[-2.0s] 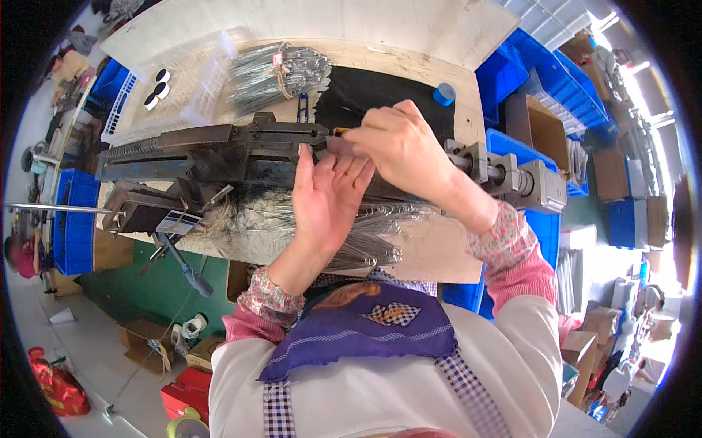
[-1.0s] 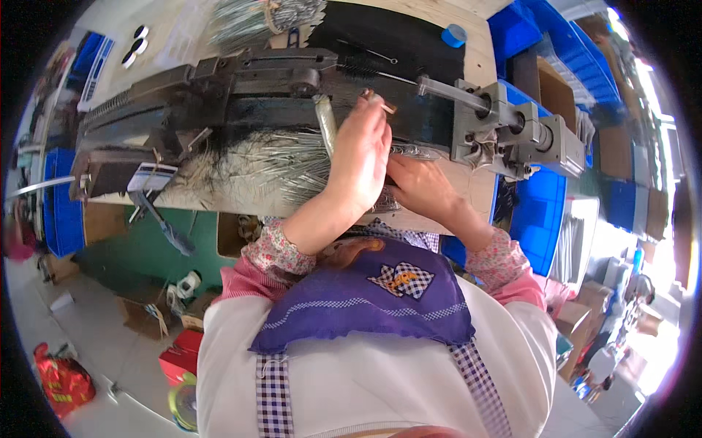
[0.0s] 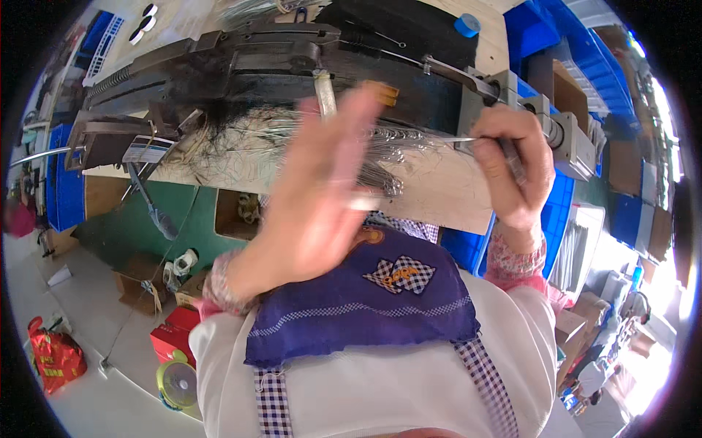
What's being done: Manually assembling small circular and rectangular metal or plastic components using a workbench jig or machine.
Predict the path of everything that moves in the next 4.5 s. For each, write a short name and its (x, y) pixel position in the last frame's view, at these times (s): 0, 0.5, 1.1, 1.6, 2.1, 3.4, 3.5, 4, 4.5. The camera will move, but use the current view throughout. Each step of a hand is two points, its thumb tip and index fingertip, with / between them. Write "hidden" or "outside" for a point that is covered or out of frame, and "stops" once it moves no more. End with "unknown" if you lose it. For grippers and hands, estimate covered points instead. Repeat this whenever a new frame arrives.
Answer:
yellow rectangular bristle holder: (384, 94) (384, 94) (384, 94) (384, 94) (384, 94) (419, 159) (451, 147) (448, 52) (358, 53)
flat grey metal plate: (512, 159) (396, 61) (405, 54) (412, 48) (326, 49) (443, 147) (476, 135) (433, 69) (386, 17)
white-wrapped clamp lever: (326, 99) (322, 97) (311, 89) stops
looped wire brush stem: (393, 55) (372, 48) (371, 27) hidden hidden hidden hidden hidden hidden
looped wire brush stem: hidden (340, 99) (377, 65) (402, 45) (323, 43) (383, 50) stops
tuft of black bristles: hidden hidden hidden hidden hidden (210, 114) (346, 65) (342, 49) (351, 46)
left hand: (343, 181)/(344, 116) (345, 121)/(358, 133) (306, 170)/(314, 178) (384, 66)/(377, 69) (300, 104)/(317, 127) (224, 117)/(239, 124) (335, 69)/(340, 96) (352, 51)/(364, 71) (346, 52)/(372, 69)
right hand: (486, 138)/(482, 119) (416, 66)/(406, 50) (400, 42)/(400, 37) (408, 66)/(411, 50) (338, 51)/(334, 43) (419, 138)/(429, 136) (448, 130)/(454, 132) (475, 56)/(468, 41) (380, 42)/(365, 40)

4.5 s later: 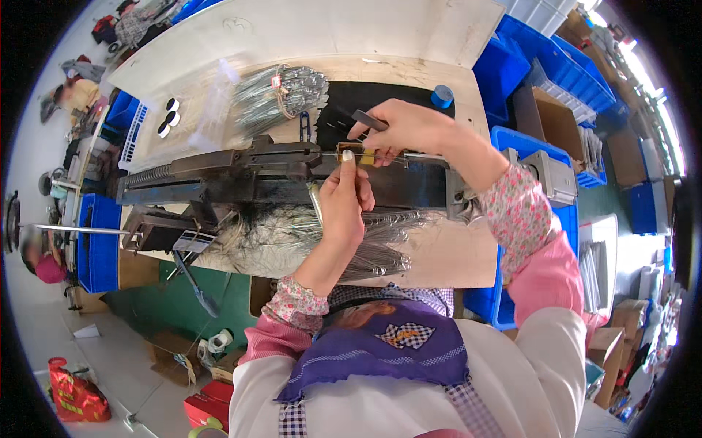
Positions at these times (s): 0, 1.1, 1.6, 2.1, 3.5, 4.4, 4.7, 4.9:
yellow rectangular bristle holder: (355, 154) (348, 157) (346, 154) (345, 156) (369, 180) (370, 194) stops
flat grey metal plate: (370, 120) (345, 152) (347, 133) (346, 150) hidden hidden hidden hidden
left hand: (345, 158)/(368, 168) (297, 164)/(355, 155) (293, 162)/(352, 148) (290, 160)/(349, 148) (351, 186)/(362, 181) (239, 272)/(219, 249) (444, 309)/(505, 273) (502, 287)/(558, 245)
right hand: (369, 145)/(358, 143) (370, 151)/(358, 145) (367, 141)/(356, 135) (370, 150)/(361, 146) (384, 237)/(378, 229) (373, 238)/(368, 226) (371, 245)/(368, 233) (362, 243)/(358, 231)

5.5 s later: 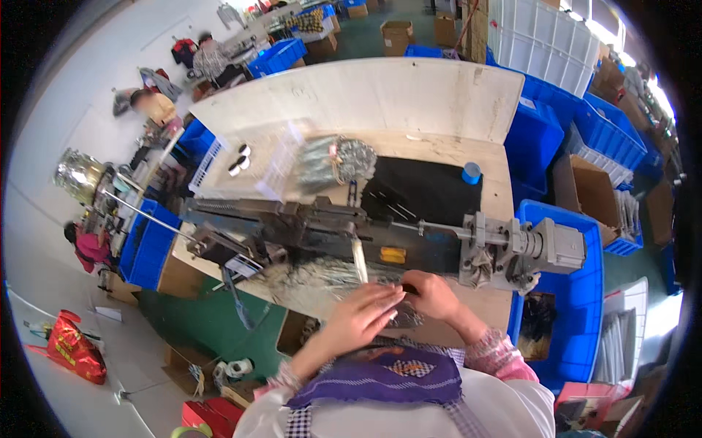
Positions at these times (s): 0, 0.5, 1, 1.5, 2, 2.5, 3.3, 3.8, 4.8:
yellow rectangular bristle holder: (393, 255) (393, 255) (393, 255) (393, 255) (393, 255) (393, 255) (393, 255) (393, 255) (454, 242)
flat grey metal plate: hidden hidden (396, 230) (395, 227) (394, 224) (370, 215) (369, 226) (397, 249) (447, 218)
white-wrapped clamp lever: (360, 261) (360, 261) (340, 235) (301, 248) (301, 248) (301, 248) (346, 264) stops
looped wire brush stem: (397, 224) (397, 224) (380, 220) (386, 207) hidden hidden hidden hidden hidden
looped wire brush stem: hidden hidden (316, 222) (390, 283) (386, 218) (359, 212) (359, 222) (381, 224) (381, 224)
left hand: (391, 318)/(401, 293) (375, 300)/(380, 303) (337, 245)/(346, 258) (393, 291)/(393, 296) (379, 233)/(378, 230) (326, 254)/(338, 266) (366, 262)/(363, 252) (231, 304)/(228, 301) (406, 237)/(410, 254)
right hand: (407, 294)/(403, 285) (421, 264)/(418, 254) (413, 231)/(403, 220) (398, 210)/(402, 205) (400, 231)/(403, 222) (363, 223)/(368, 214) (366, 226)/(370, 219) (405, 255)/(405, 246) (452, 224)/(441, 237)

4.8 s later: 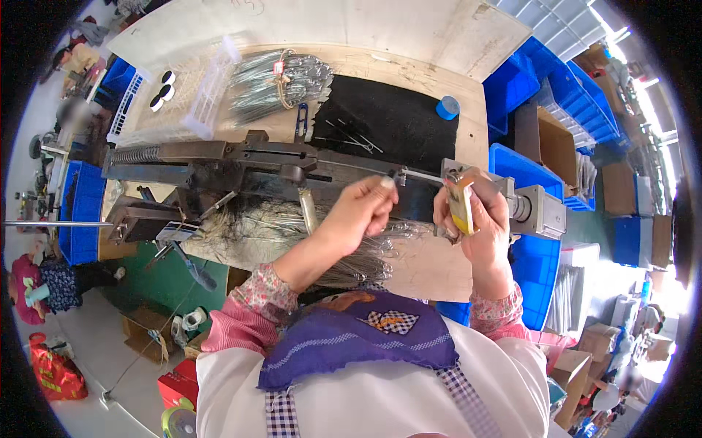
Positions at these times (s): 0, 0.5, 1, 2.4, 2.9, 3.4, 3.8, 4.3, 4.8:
yellow rectangular bristle holder: (461, 204) (447, 179) (367, 127) (345, 163) stops
flat grey metal plate: (452, 171) (483, 169) hidden (339, 152) (345, 150) (344, 153) (344, 141) (349, 151) (344, 150)
tuft of black bristles: (392, 175) (376, 162) (360, 157) hidden hidden (341, 163) stops
left hand: (385, 179)/(389, 200) (375, 165)/(383, 180) (363, 162)/(373, 174) (288, 160)/(358, 156) (292, 159)/(357, 155) (292, 164)/(349, 154) (284, 165)/(343, 157) stops
right hand: (461, 182)/(440, 192) (452, 163)/(448, 169) (384, 124)/(375, 111) (362, 156)/(354, 150) (369, 161)/(359, 153) (371, 160)/(361, 152) (365, 144)/(359, 135) (370, 153)/(360, 148) (364, 148)/(361, 144)

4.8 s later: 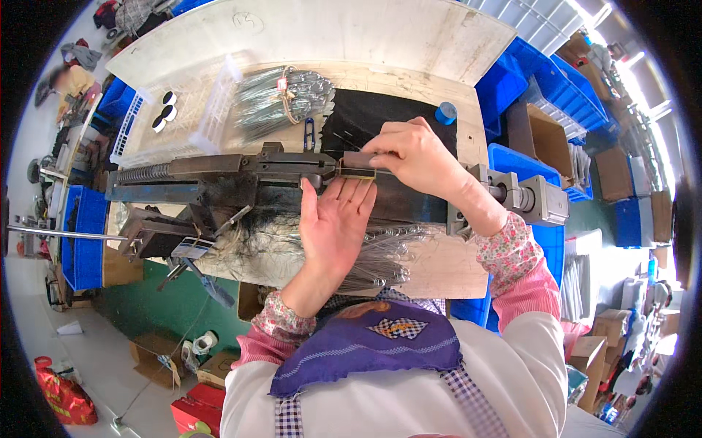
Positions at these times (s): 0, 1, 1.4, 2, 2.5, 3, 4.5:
yellow rectangular bristle holder: (356, 171) (366, 179) (389, 208) stops
flat grey metal plate: (358, 161) hidden hidden hidden hidden (382, 182) (342, 162)
white-wrapped clamp lever: (340, 221) (340, 221) (340, 221) (340, 221) (340, 221) (298, 201) (280, 208)
blue-handled lever: (217, 293) (217, 293) (217, 293) (190, 301) (204, 308) stops
looped wire brush stem: (387, 173) (387, 173) (387, 173) (387, 173) (387, 173) (371, 171) hidden
left hand: (303, 177)/(357, 164) (335, 172)/(361, 172) (335, 275)/(344, 244) (200, 308)/(172, 312) (363, 263)/(359, 250) (277, 205)/(293, 216) (265, 184)/(298, 195)
right hand: (377, 158)/(373, 154) (402, 227)/(395, 204) (417, 262)/(423, 256) (453, 231)/(450, 231) (440, 212)/(432, 195) (400, 186)/(397, 181) (342, 171)/(340, 161)

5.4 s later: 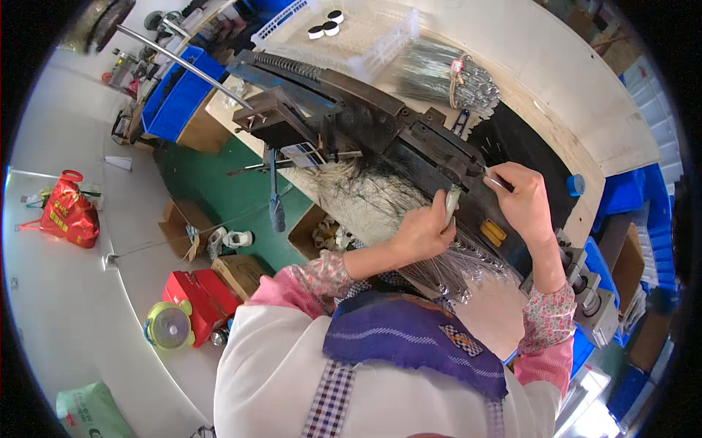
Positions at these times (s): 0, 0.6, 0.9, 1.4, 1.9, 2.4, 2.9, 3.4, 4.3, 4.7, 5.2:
yellow rectangular bristle holder: (493, 232) (489, 230) (488, 231) (485, 231) (527, 273) (501, 185) (495, 179) (495, 185) (496, 183) (495, 167) (501, 202)
flat grey metal plate: (498, 180) (496, 225) (495, 226) (488, 224) (504, 201) (522, 171) (534, 172) (492, 173) (496, 178) hidden hidden
blue-handled lever: (276, 211) (297, 194) (299, 202) stops
looped wire brush stem: (487, 172) (512, 199) stops
tuft of black bristles: hidden hidden (339, 138) (487, 199) (496, 179) (496, 174) (491, 182) (489, 179) (492, 183) (496, 182) (500, 180)
left hand: (461, 226)/(455, 206) (310, 193)/(288, 180) (343, 151)/(359, 164) (469, 201)/(471, 219) (495, 186)/(497, 202) (490, 181)/(497, 200) (463, 156)/(511, 187) (459, 163)/(498, 184) (454, 154)/(498, 181) (454, 147)/(477, 185) (482, 186)/(489, 195)
right hand: (495, 180)/(494, 170) (492, 224)/(501, 221) (493, 228)/(503, 224) (487, 227)/(497, 224) (533, 274)/(536, 266) (513, 184)/(505, 176) (526, 188)/(534, 164) (508, 185)/(505, 179) (513, 186)/(511, 181) (506, 194)/(514, 186) (477, 271)/(487, 265)

